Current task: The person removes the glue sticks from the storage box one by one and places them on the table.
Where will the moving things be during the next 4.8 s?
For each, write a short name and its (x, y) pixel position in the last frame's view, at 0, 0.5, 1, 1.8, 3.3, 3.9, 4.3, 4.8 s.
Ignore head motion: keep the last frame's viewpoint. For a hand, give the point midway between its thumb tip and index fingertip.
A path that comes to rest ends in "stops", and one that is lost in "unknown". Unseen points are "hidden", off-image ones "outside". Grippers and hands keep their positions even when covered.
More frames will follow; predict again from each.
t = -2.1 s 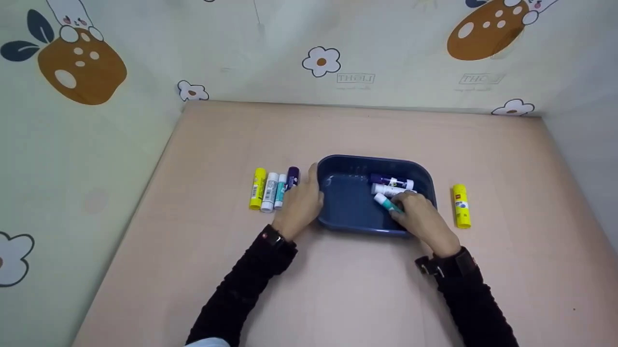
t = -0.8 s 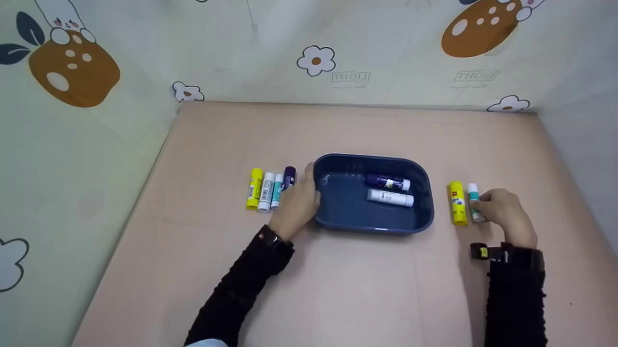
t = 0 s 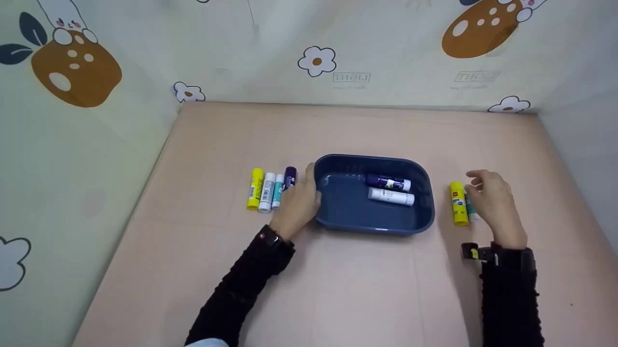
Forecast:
white glue stick: (391, 197) (390, 196) (386, 199) (388, 194) (486, 188) (482, 202) stops
right hand: (463, 184) (396, 194) (388, 204) (390, 199) (483, 198) (482, 209) (482, 194) (439, 178)

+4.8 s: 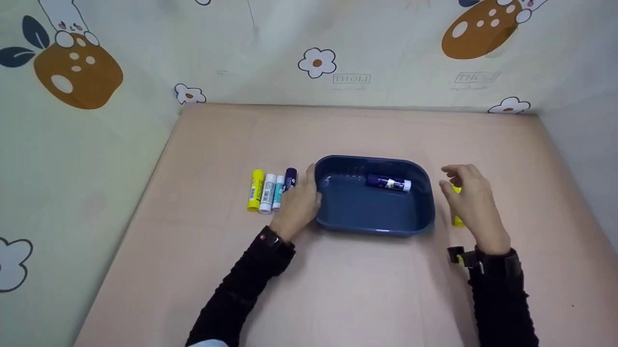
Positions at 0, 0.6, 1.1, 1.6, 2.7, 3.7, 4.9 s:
purple glue stick: (389, 183) (388, 195) (384, 202) (416, 182) (509, 193) (493, 205) (493, 204)
right hand: (440, 179) (388, 201) (387, 205) (417, 184) (508, 193) (493, 199) (391, 232)

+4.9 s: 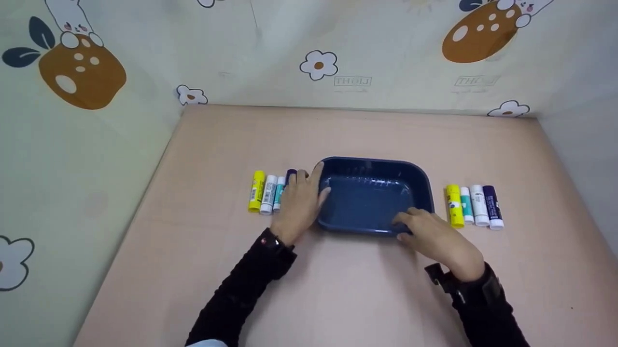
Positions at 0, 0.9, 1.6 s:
dark blue storage box: (375, 197) (372, 193) (371, 171)
left hand: (323, 179) (339, 227) (336, 201)
right hand: (392, 234) (391, 231) (394, 203)

